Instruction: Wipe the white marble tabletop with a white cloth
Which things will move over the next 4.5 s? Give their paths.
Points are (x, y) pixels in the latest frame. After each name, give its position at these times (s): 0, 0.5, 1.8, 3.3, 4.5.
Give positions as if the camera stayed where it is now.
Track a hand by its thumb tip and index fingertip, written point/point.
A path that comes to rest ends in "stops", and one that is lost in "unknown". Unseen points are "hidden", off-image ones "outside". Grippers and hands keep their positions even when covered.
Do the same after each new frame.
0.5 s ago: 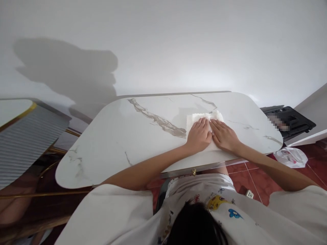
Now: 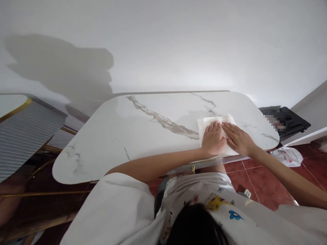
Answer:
white cloth: (219, 135) (208, 109) (214, 105) (224, 108) (228, 102)
left hand: (222, 135)/(219, 123) (209, 107)/(209, 101) (216, 104)/(213, 98) (227, 106)/(224, 101) (230, 101)/(228, 96)
right hand: (225, 136)/(220, 124) (214, 108)/(209, 103) (219, 105)/(216, 99) (230, 107)/(226, 101) (232, 102)/(230, 96)

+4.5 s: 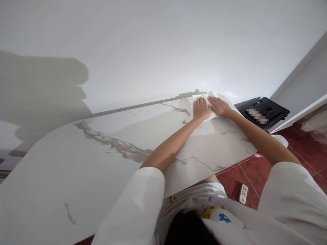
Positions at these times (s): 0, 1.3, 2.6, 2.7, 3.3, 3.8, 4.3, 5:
white cloth: (205, 105) (236, 123) (198, 101) (190, 103) (132, 115) (72, 131) (41, 157) (10, 244)
left hand: (207, 105)/(204, 99) (241, 125)/(232, 114) (200, 100)/(198, 94) (192, 102)/(189, 96) (125, 112)/(133, 112) (61, 129)/(71, 120) (31, 157)/(50, 143) outside/(25, 211)
right hand: (210, 105)/(207, 98) (242, 123)/(235, 114) (203, 99)/(200, 94) (195, 100)/(192, 95) (131, 114)/(137, 111) (66, 130)/(75, 121) (33, 160)/(45, 142) outside/(20, 221)

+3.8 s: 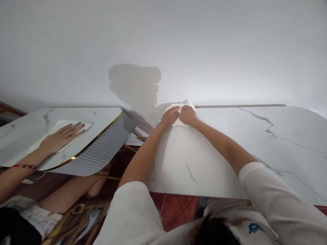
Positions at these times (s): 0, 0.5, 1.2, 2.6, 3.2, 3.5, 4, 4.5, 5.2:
white cloth: (180, 114) (168, 125) (163, 169) (186, 112) (202, 112) (202, 119) (195, 145) (206, 166) (209, 129)
left hand: (177, 111)/(180, 107) (166, 123)/(171, 118) (162, 167)/(167, 153) (184, 110)/(186, 106) (201, 110)/(203, 106) (200, 117)/(202, 112) (193, 144)/(195, 134) (204, 165)/(204, 151) (208, 128)/(208, 121)
right hand: (180, 112)/(182, 108) (168, 125)/(172, 117) (163, 174)/(166, 158) (187, 110)/(188, 107) (204, 111)/(204, 106) (203, 119)/(204, 112) (196, 147)/(196, 135) (209, 170)/(206, 153) (212, 129)/(212, 120)

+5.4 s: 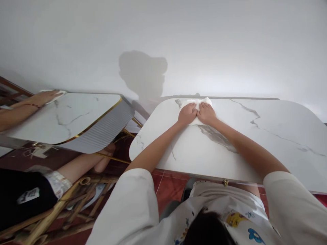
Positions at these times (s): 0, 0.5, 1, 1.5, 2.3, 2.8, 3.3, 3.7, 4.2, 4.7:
white cloth: (197, 111) (206, 102) (208, 107) (205, 134) (218, 152) (214, 121) (210, 102) (217, 102) (223, 107) (224, 136)
left hand: (195, 110)/(197, 105) (204, 100)/(207, 97) (208, 106)/(211, 101) (203, 133)/(205, 124) (218, 152)/(218, 138) (214, 120)/(216, 114) (209, 101)/(212, 99) (216, 100)/(218, 98) (223, 105)/(224, 100) (225, 138)/(226, 126)
right hand: (198, 111)/(200, 105) (208, 101)/(209, 97) (211, 107)/(213, 101) (206, 136)/(208, 124) (223, 154)/(222, 140) (218, 122)/(217, 114) (212, 102)/(213, 98) (220, 101)/(219, 98) (227, 107)/(226, 100) (228, 139)/(228, 127)

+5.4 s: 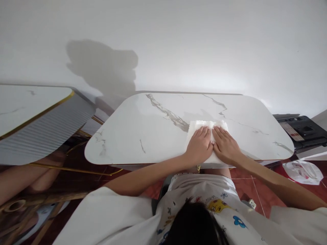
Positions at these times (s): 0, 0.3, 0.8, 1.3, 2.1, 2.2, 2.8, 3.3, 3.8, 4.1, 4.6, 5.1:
white cloth: (209, 140) (206, 118) (198, 98) (209, 97) (214, 128) (215, 135) (231, 137) (222, 110) (216, 99) (223, 99) (227, 104) (233, 124)
left hand: (210, 141)/(212, 128) (205, 118)/(206, 110) (199, 97)/(200, 95) (211, 96)/(211, 94) (216, 130)/(214, 119) (217, 136)/(215, 124) (235, 137)/(232, 125) (224, 108)/(221, 103) (217, 97)/(217, 95) (225, 96)/(224, 93) (230, 103)/(228, 97) (237, 123)/(233, 114)
right hand: (214, 141)/(209, 128) (209, 118)/(207, 110) (202, 98)/(200, 94) (214, 97)/(213, 92) (219, 131)/(217, 120) (220, 137)/(218, 125) (237, 137)/(233, 125) (225, 111)/(223, 104) (221, 98)/(218, 94) (226, 96)/(225, 93) (232, 103)/(230, 98) (238, 123)/(234, 115)

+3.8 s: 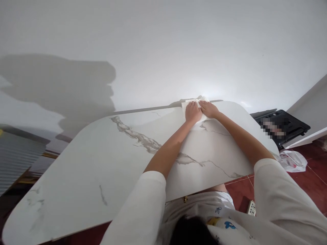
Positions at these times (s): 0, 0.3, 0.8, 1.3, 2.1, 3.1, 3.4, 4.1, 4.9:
white cloth: (197, 110) (204, 108) (209, 113) (217, 135) (238, 147) (207, 108) (214, 106) (226, 123) (256, 141)
left hand: (197, 108)/(197, 104) (206, 105)/(204, 101) (211, 112)/(209, 105) (221, 135)/(216, 125) (244, 147)/(235, 134) (211, 107)/(207, 102) (217, 105)/(213, 100) (231, 122)/(226, 114) (263, 142)/(253, 130)
right hand: (201, 107)/(198, 103) (207, 105)/(205, 101) (213, 111)/(211, 105) (222, 133)/(217, 124) (244, 143)/(236, 133) (212, 105)/(208, 101) (218, 104)/(215, 100) (232, 121)/(227, 114) (262, 139)/(254, 129)

